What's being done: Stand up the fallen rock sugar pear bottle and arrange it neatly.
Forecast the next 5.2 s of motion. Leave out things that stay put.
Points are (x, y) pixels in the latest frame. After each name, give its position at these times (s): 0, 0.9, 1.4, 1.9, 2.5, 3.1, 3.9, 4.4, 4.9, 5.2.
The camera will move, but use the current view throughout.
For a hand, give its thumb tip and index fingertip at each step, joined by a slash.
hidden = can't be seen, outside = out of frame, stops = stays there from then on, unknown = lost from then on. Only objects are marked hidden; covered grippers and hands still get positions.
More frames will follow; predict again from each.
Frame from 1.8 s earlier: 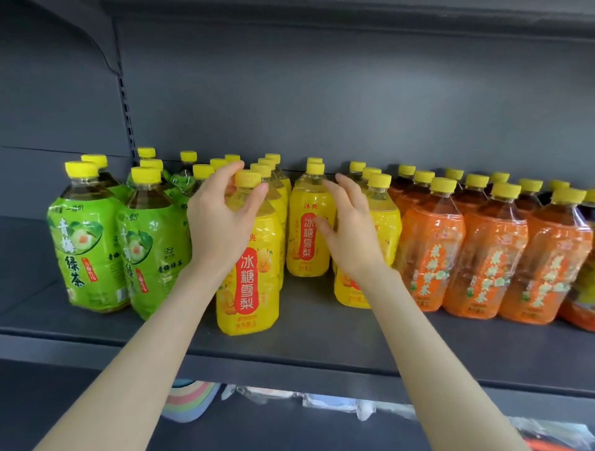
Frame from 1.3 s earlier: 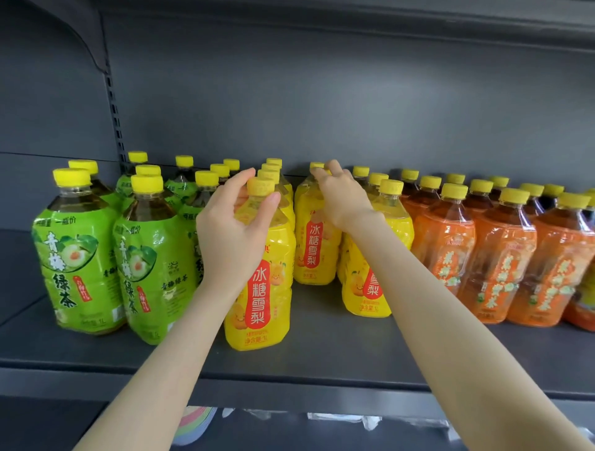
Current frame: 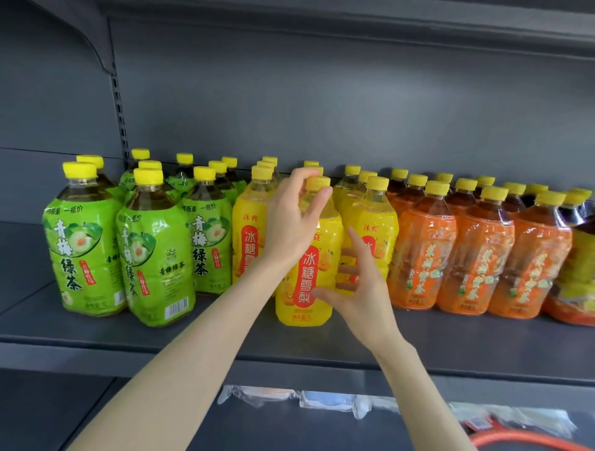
yellow rock sugar pear bottle: (310, 259) (310, 243) stops
yellow rock sugar pear bottle: (370, 242) (370, 242) (362, 245) (363, 244) (375, 248) (303, 264) (298, 263) (300, 262) (371, 258) (366, 250)
yellow rock sugar pear bottle: (355, 197) (355, 197) (355, 197) (355, 197) (355, 197) (355, 197) (356, 231) (356, 231) (352, 192) (352, 192)
left hand: (330, 186)/(319, 171) (306, 247)/(304, 195) (319, 258)/(324, 194) (327, 248)/(325, 195) (403, 196)/(378, 171) (322, 184)/(302, 167) (312, 185)/(300, 171) (316, 185)/(305, 171) (398, 191)/(378, 174) (378, 236)/(378, 166)
right hand: (307, 289)/(346, 224) (324, 267)/(338, 221) (344, 267)/(366, 205) (349, 261)/(372, 204) (377, 266)/(393, 239) (351, 244)/(356, 224) (353, 234)/(349, 188) (355, 219)/(354, 186) (373, 282)/(396, 238) (369, 271)/(399, 225)

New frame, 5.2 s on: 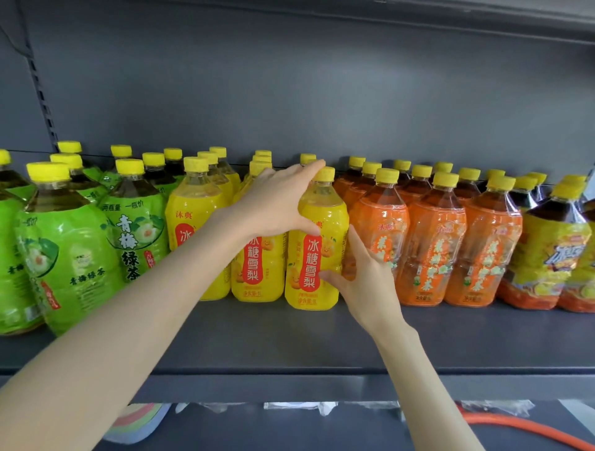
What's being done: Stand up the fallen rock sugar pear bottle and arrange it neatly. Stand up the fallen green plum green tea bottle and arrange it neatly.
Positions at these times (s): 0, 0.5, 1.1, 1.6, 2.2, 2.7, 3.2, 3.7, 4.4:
green plum green tea bottle: (11, 265) (11, 265) (11, 265) (11, 265) outside outside outside outside outside
green plum green tea bottle: (69, 258) (69, 258) (69, 258) (69, 258) (69, 257) (65, 259) (54, 259) (47, 259) (42, 258)
left hand: (325, 230)/(323, 155) (322, 233)/(322, 152) (289, 226)/(284, 213) (7, 278)/(17, 268) outside outside outside outside outside
right hand: (318, 267)/(350, 217) (318, 272)/(352, 216) (324, 249)/(328, 236) (130, 262)/(130, 262) outside/(119, 240) (9, 261)/(117, 236) outside/(103, 237) (2, 262)/(86, 240) outside/(80, 249)

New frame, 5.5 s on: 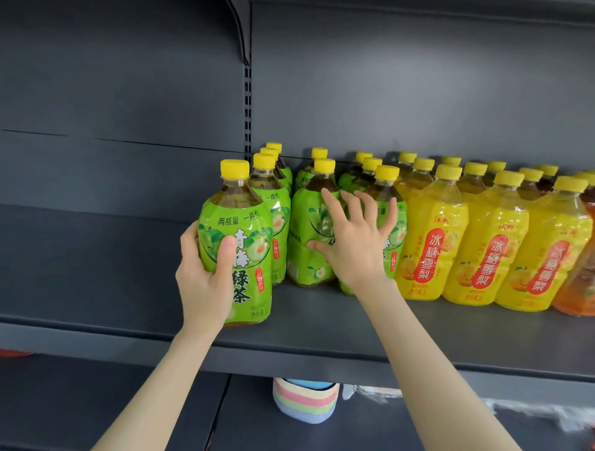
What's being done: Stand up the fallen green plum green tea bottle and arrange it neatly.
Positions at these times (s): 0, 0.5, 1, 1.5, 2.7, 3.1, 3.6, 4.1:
green plum green tea bottle: (237, 249) (232, 247) (289, 257) (320, 242) (319, 224) stops
green plum green tea bottle: (314, 226) (314, 218) (318, 180) stops
left hand: (227, 236)/(211, 219) (225, 239)/(212, 218) (274, 241)/(259, 211) (318, 242)/(300, 197) (360, 256)/(356, 210) (356, 257)/(361, 206) (336, 262)/(330, 209) (315, 278)/(319, 220)
right hand: (309, 240)/(327, 187) (307, 233)/(310, 180) (315, 271)/(325, 232) (324, 287)/(352, 236) (374, 283)/(387, 229) (372, 279)/(380, 227) (378, 287)/(390, 232) (373, 285)/(385, 229)

